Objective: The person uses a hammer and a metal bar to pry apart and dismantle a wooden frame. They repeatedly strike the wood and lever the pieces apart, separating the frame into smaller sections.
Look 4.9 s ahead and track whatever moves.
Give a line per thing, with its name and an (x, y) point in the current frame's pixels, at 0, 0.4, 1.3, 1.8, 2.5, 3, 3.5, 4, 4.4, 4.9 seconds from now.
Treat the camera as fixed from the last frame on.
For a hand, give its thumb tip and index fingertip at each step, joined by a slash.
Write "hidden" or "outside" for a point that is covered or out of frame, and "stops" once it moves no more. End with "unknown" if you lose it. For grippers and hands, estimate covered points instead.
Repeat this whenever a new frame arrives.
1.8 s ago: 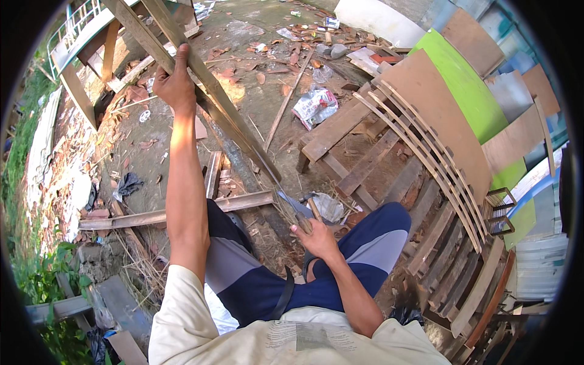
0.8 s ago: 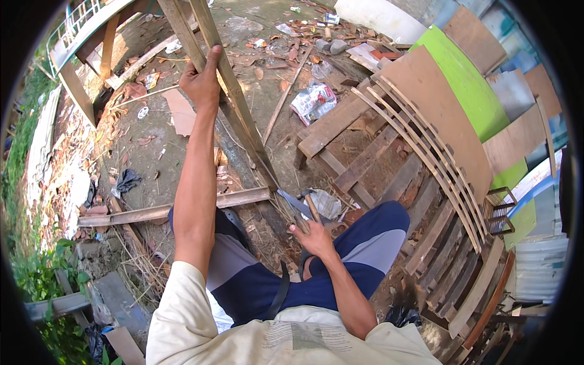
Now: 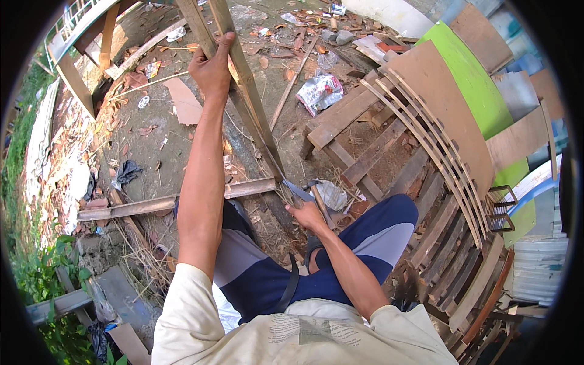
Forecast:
long bamboo slat: (234, 93) (242, 97) (252, 99) (246, 97) (247, 94) (220, 96) (222, 99) (198, 101) (188, 103) (205, 93)
machete with wooden handle: (281, 182) (283, 194) (282, 192) (280, 188) (279, 188) (273, 179) (281, 189) (278, 185) (275, 177) (280, 166)
split bamboo piece: (245, 75) (258, 79) (264, 85) (261, 80) (270, 80) (245, 81) (234, 84) (228, 86) (225, 87) (220, 89)
left hand: (230, 34)/(226, 43) (220, 33)/(234, 44) (239, 31)/(249, 45) (230, 28)/(242, 39) (231, 29)/(243, 43) (191, 41)/(212, 50) (192, 40)/(206, 51) (160, 57)/(178, 65) (147, 73)/(164, 79) (175, 60)/(195, 70)
right hand: (286, 207)/(299, 217) (284, 217)/(291, 222) (296, 214)/(304, 218) (287, 213)/(290, 217) (279, 217)/(284, 220) (277, 218)/(280, 221) (290, 219)/(294, 224) (289, 215)/(292, 219) (288, 206)/(295, 210) (290, 197)/(302, 207)

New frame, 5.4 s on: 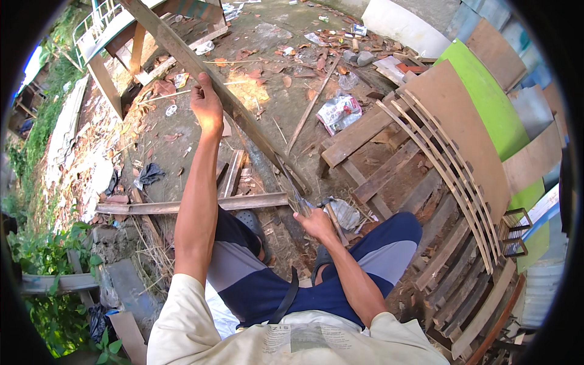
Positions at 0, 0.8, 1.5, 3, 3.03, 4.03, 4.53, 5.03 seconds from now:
long bamboo slat: (230, 105) (245, 119) (264, 131) (259, 136) (259, 135) (243, 121) (246, 110) (257, 111)
machete with wooden handle: (290, 182) (326, 215) (302, 179) (295, 178) (294, 176) (296, 157) (304, 132) (328, 88)
split bamboo piece: (244, 101) (251, 94) (273, 90) (301, 103) (292, 103) (255, 101) (279, 86) (308, 91)
left hand: (202, 74)/(214, 82) (209, 71)/(229, 69) (249, 63)/(255, 56) (230, 74)/(239, 66) (230, 72)/(239, 65) (201, 73)/(223, 89) (196, 70)/(227, 85) (246, 57)/(250, 67)
right hand: (294, 215)/(306, 218) (327, 243)/(336, 249) (300, 204)/(310, 201) (300, 214)/(303, 219) (299, 212)/(303, 217) (303, 197)/(309, 197) (308, 172)/(316, 171) (300, 129)/(309, 126)

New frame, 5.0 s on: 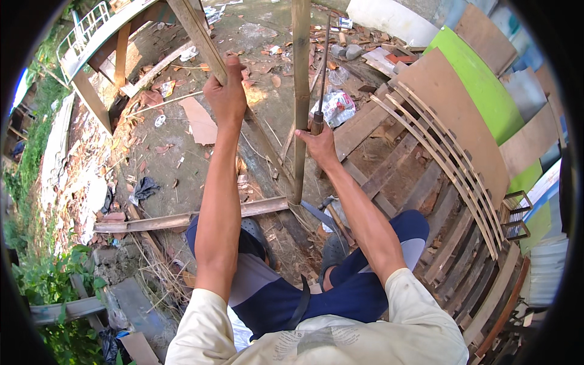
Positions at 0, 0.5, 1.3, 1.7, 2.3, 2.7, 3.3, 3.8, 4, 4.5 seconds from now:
long bamboo slat: (250, 119) (270, 114) (269, 136) (272, 137) (274, 140) (262, 140) (250, 137) (247, 117) (261, 120) (269, 116)
machete with wooden handle: (322, 87) (316, 106) (300, 156) (311, 179) (304, 204) (304, 190) (300, 220) (304, 191) (292, 201) (293, 206)
split bamboo piece: (301, 91) (311, 87) (289, 95) (321, 92) (354, 104) (365, 102) (349, 100) (303, 89) (280, 94) (327, 101)
left hand: (233, 60)/(238, 71) (288, 65)/(284, 58) (242, 79)/(257, 99) (242, 83)/(257, 100) (240, 87)/(258, 105) (222, 88)/(242, 103) (206, 84)/(224, 99) (211, 51)/(222, 74) (240, 53)/(242, 72) (281, 49)/(270, 63)
right hand: (295, 132)/(305, 128) (302, 135)/(311, 132) (309, 193)/(318, 194) (306, 200)/(315, 205) (302, 234)/(306, 238) (302, 214)/(308, 222) (296, 230)/(303, 234) (304, 213)/(307, 219) (297, 223)/(300, 228) (296, 227)/(298, 232)

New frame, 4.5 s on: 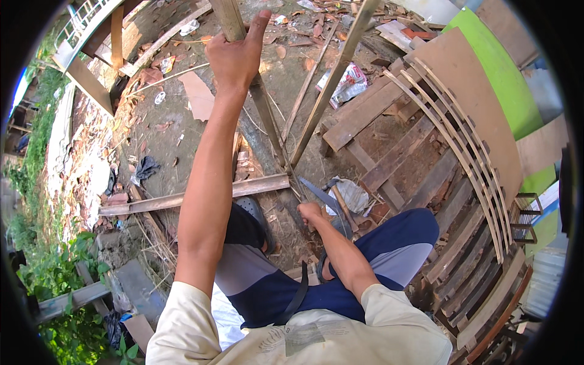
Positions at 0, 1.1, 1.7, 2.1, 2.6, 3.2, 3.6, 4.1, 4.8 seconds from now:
long bamboo slat: (258, 95) (241, 103) (233, 102) (225, 105) (206, 107) (133, 121) (126, 152) (125, 153) (118, 156)
machete with wooden handle: (297, 185) (306, 171) (298, 184) (334, 140) (307, 160) (303, 197) (305, 195) (305, 186) (317, 160)
split bamboo piece: (336, 75) (320, 96) (323, 95) (320, 98) (319, 100) (274, 80) stops
left hand: (268, 17)/(259, 34) (232, 27)/(235, 43) (211, 38)/(215, 51) (199, 44)/(204, 59) (173, 57)/(181, 73) (89, 104)/(101, 108) (79, 140)/(94, 147) (69, 178)/(83, 177) (76, 154)/(102, 150)
right hand: (299, 208)/(301, 212) (304, 182)/(307, 188) (294, 206)/(295, 210) (297, 179)/(299, 185) (295, 189)/(298, 195) (302, 207)/(306, 213) (309, 206)/(309, 211) (303, 177)/(307, 186) (308, 192)/(318, 188)

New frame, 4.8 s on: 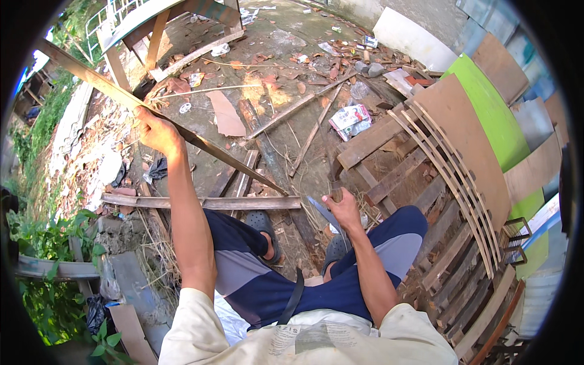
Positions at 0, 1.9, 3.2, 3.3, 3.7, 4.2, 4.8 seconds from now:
long bamboo slat: (173, 128) (298, 195) (266, 186) (255, 182) (204, 113) (212, 93) (244, 75)
machete with wooden handle: (332, 173) (319, 152) (314, 159) (311, 165) (295, 141) (301, 143) (289, 149)
left hand: (136, 110)/(159, 118) (296, 206)/(302, 213) (256, 195)/(268, 205) (240, 189)/(255, 201) (150, 125)/(203, 116) (227, 89)/(223, 88) outside/(221, 12)
right hand: (323, 198)/(330, 197) (300, 186)/(305, 183) (320, 180)/(335, 183) (315, 180)/(329, 184) (299, 160)/(308, 176) (297, 172)/(314, 185) (297, 180)/(301, 191)

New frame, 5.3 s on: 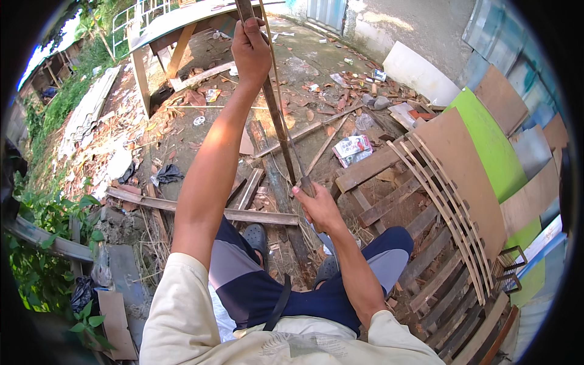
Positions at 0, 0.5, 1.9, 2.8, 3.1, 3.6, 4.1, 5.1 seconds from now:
long bamboo slat: (269, 95) (261, 90) (239, 89) (250, 117) (238, 120) (217, 129) (202, 138) (179, 152)
machete with wooden handle: (297, 160) (292, 159) (289, 197) (281, 187) (285, 205) (283, 211) (292, 222) (305, 218)
left hand: (254, 20)/(265, 28) (237, 22)/(248, 34) outside/(222, 1) (256, 130)/(254, 130) (247, 133)/(246, 133) (226, 136)/(228, 137) (209, 139)/(211, 141) (177, 149)/(180, 146)
right hand: (295, 188)/(301, 195) (294, 188)/(299, 203) (288, 215)/(295, 224) (281, 217)/(289, 218) (286, 226)/(291, 231) (281, 230)/(285, 235) (294, 245)/(296, 249) (306, 217)/(314, 223)

